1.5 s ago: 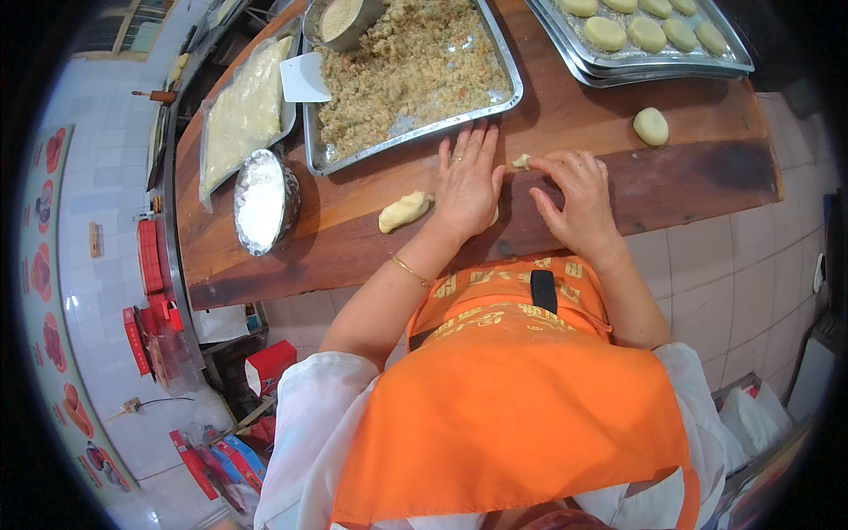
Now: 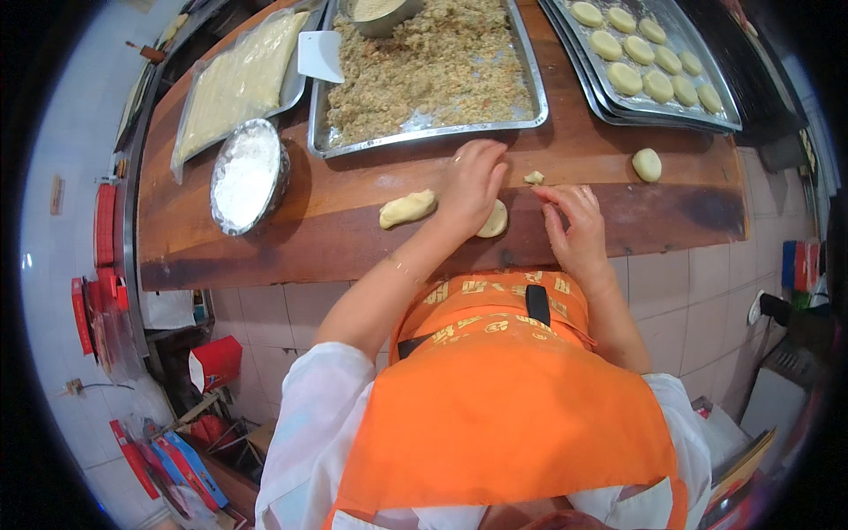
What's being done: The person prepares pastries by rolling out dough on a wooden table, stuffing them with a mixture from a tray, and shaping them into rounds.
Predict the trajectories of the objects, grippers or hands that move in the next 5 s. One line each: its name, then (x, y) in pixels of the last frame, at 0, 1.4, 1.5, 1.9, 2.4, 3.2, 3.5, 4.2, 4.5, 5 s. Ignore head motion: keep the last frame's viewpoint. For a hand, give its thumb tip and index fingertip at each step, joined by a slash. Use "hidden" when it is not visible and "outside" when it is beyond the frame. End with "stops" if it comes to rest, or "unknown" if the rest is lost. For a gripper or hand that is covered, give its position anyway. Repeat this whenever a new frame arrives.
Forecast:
large piece of pale dough: (407, 208) (415, 209) (414, 210) (417, 217) (419, 226) (443, 215) (458, 226) (407, 223) (416, 222) (416, 222)
small lump of dough: hidden hidden hidden hidden hidden (351, 203) (351, 203) (351, 203) (360, 201) (379, 222)
left hand: (509, 178)/(506, 147) (412, 228)/(403, 204) (413, 228)/(404, 207) (419, 219)/(410, 195) (432, 211)/(421, 205) (413, 208)/(409, 187) (450, 227)/(451, 211) (403, 215)/(399, 208) (368, 206)/(362, 183) (397, 212)/(391, 203)
right hand: (550, 206)/(542, 191) (524, 204)/(521, 189) (461, 221)/(455, 190) (430, 227)/(427, 203) (438, 237)/(424, 212) (450, 223)/(444, 214) (455, 235)/(458, 217) (422, 225)/(416, 219) (437, 197)/(431, 188) (407, 229)/(391, 204)

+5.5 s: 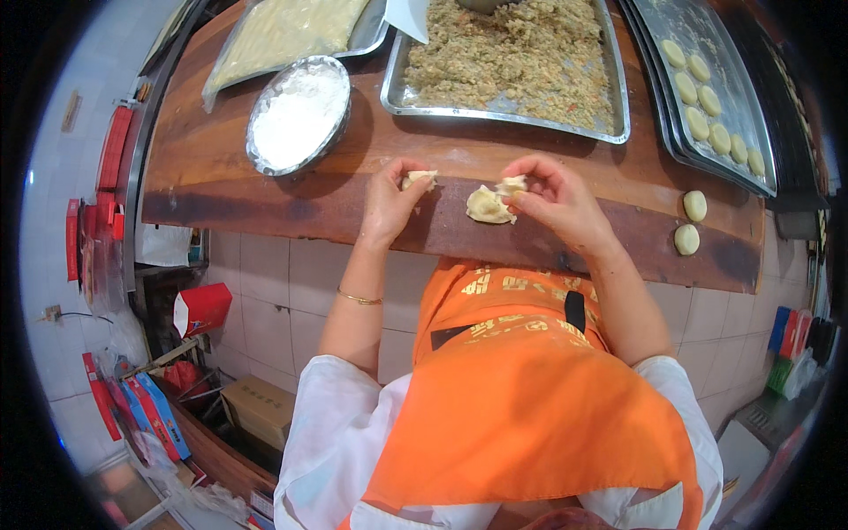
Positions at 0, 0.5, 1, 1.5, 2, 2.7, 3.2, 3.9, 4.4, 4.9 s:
large piece of pale dough: (488, 205) (503, 215) (502, 218) (506, 217) (512, 207) (496, 193) (496, 187) (492, 189) (498, 175) (514, 114)
small lump of dough: (419, 179) (425, 196) stops
ball of brown filling: hidden hidden hidden hidden hidden (533, 99) (544, 66) (568, 56) (571, 58) (583, 66)
left hand: (430, 180)/(427, 173) (514, 162)/(522, 144) (544, 185)/(546, 143) (540, 192)/(556, 152) (504, 212)/(511, 171) (488, 196)/(500, 179) (493, 189)/(504, 169) (493, 190)/(511, 174) (500, 166)/(514, 160) (512, 105)/(524, 101)
right hand: (510, 193)/(507, 183) (526, 180)/(520, 170) (613, 152)/(609, 133) (628, 193)/(625, 176) (602, 121)/(601, 95) (520, 101)/(520, 79) (551, 39)/(536, 51) (581, 31)/(558, 36) (591, 32)/(569, 46) (590, 38)/(574, 53)

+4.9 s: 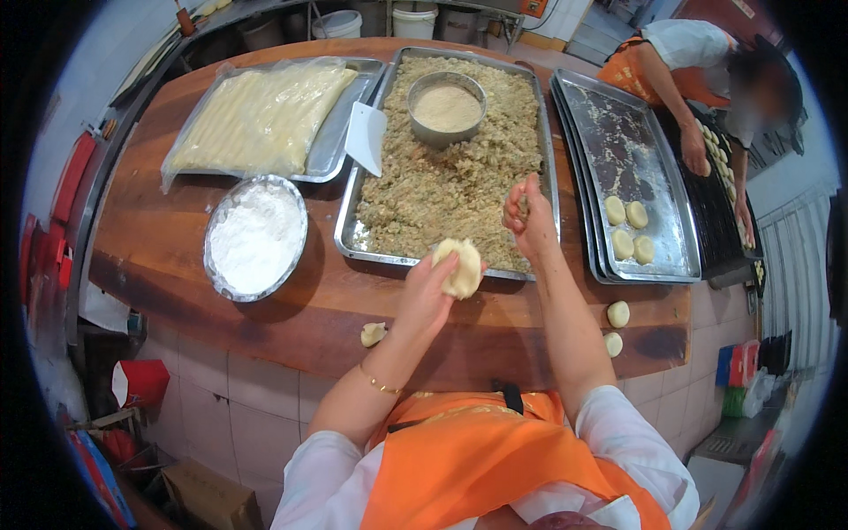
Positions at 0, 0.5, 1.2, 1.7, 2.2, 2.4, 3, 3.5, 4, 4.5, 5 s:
large piece of pale dough: (457, 268) (471, 237) (471, 220) (469, 249) (462, 259) (463, 254) (466, 265) (506, 271) (513, 290) (515, 308) (524, 316)
ball of brown filling: (522, 207) (471, 239) (479, 221) (473, 251) (465, 259) (465, 260) (464, 263) hidden hidden hidden hidden
left hand: (455, 253)/(466, 246) (457, 218)/(472, 210) (432, 204)/(472, 191) (442, 217)/(457, 219) (441, 230)/(461, 228) (438, 227)/(457, 225) (444, 233)/(467, 229) (482, 246)/(502, 231) (493, 277)/(512, 260) (496, 297)/(515, 275) (495, 301)/(521, 281)
right hand: (532, 179)/(516, 194) (482, 240)/(470, 212) (480, 236)/(485, 214) (474, 244)/(471, 211) (462, 261)/(454, 224) (461, 261)/(456, 223) (467, 292)/(453, 230) (487, 270)/(482, 232) (511, 283)/(489, 241) (514, 310)/(478, 276) (536, 316)/(480, 281)

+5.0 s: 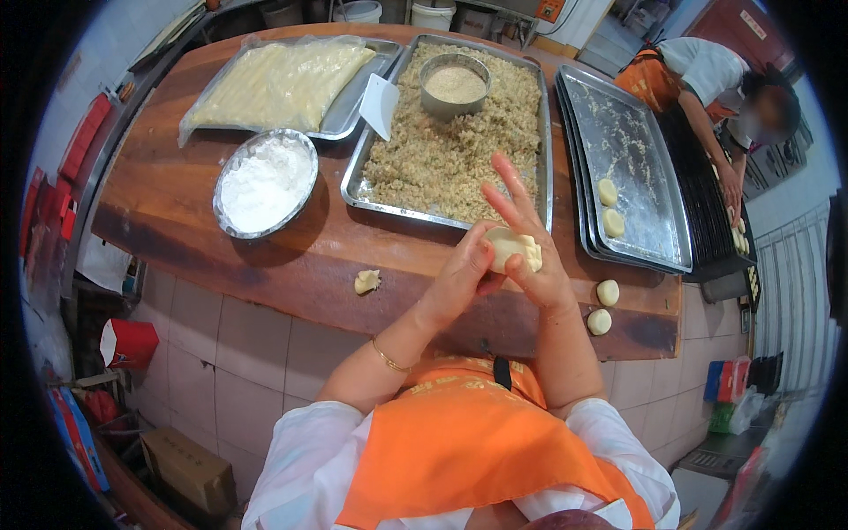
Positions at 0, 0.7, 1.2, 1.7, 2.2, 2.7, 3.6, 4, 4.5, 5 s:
large piece of pale dough: (511, 250) (510, 250) (507, 256) (500, 255) (483, 244) (471, 234) (468, 244) (473, 251) (460, 283) hidden
tiny dough scrap: hidden hidden hidden hidden hidden (506, 226) (500, 237) (502, 259) (503, 284) (504, 303)
left hand: (484, 235)/(511, 231) (501, 255)/(511, 223) (481, 247)/(508, 239) (491, 260)/(505, 230) (458, 228)/(484, 219) (451, 224)/(475, 214) (447, 223)/(476, 222) (474, 237)/(489, 222) (475, 301)/(478, 271) (468, 260)/(461, 241)
right hand: (521, 233)/(471, 210) (526, 231)/(473, 227) (536, 227)/(470, 235) (531, 227)/(465, 232) (499, 231)/(507, 226) (500, 234)/(505, 225) (497, 249)/(500, 237) (498, 258)/(497, 245) (487, 285)/(479, 282) (527, 289)/(523, 267)

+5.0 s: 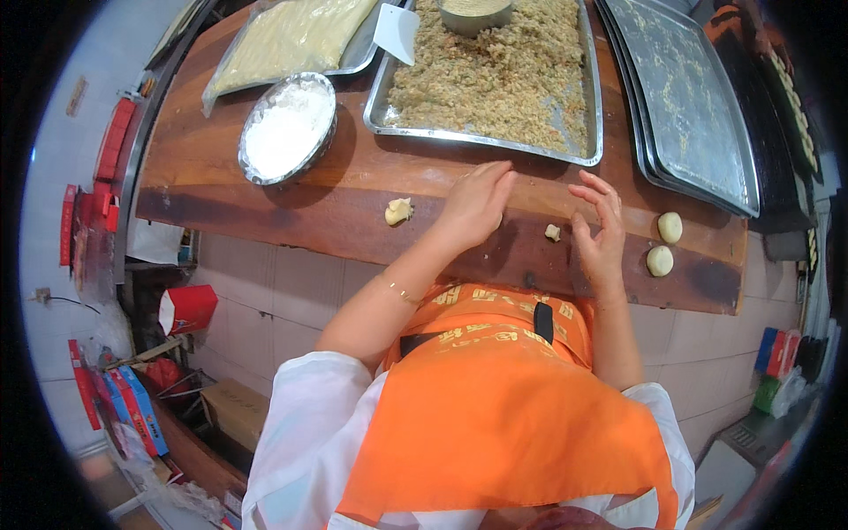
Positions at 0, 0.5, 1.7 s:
left hand: (511, 182)/(504, 163) (505, 183)/(502, 161) (494, 163)/(531, 160)
right hand: (579, 217)/(573, 191) (579, 232)/(577, 216) (524, 209)/(542, 159)

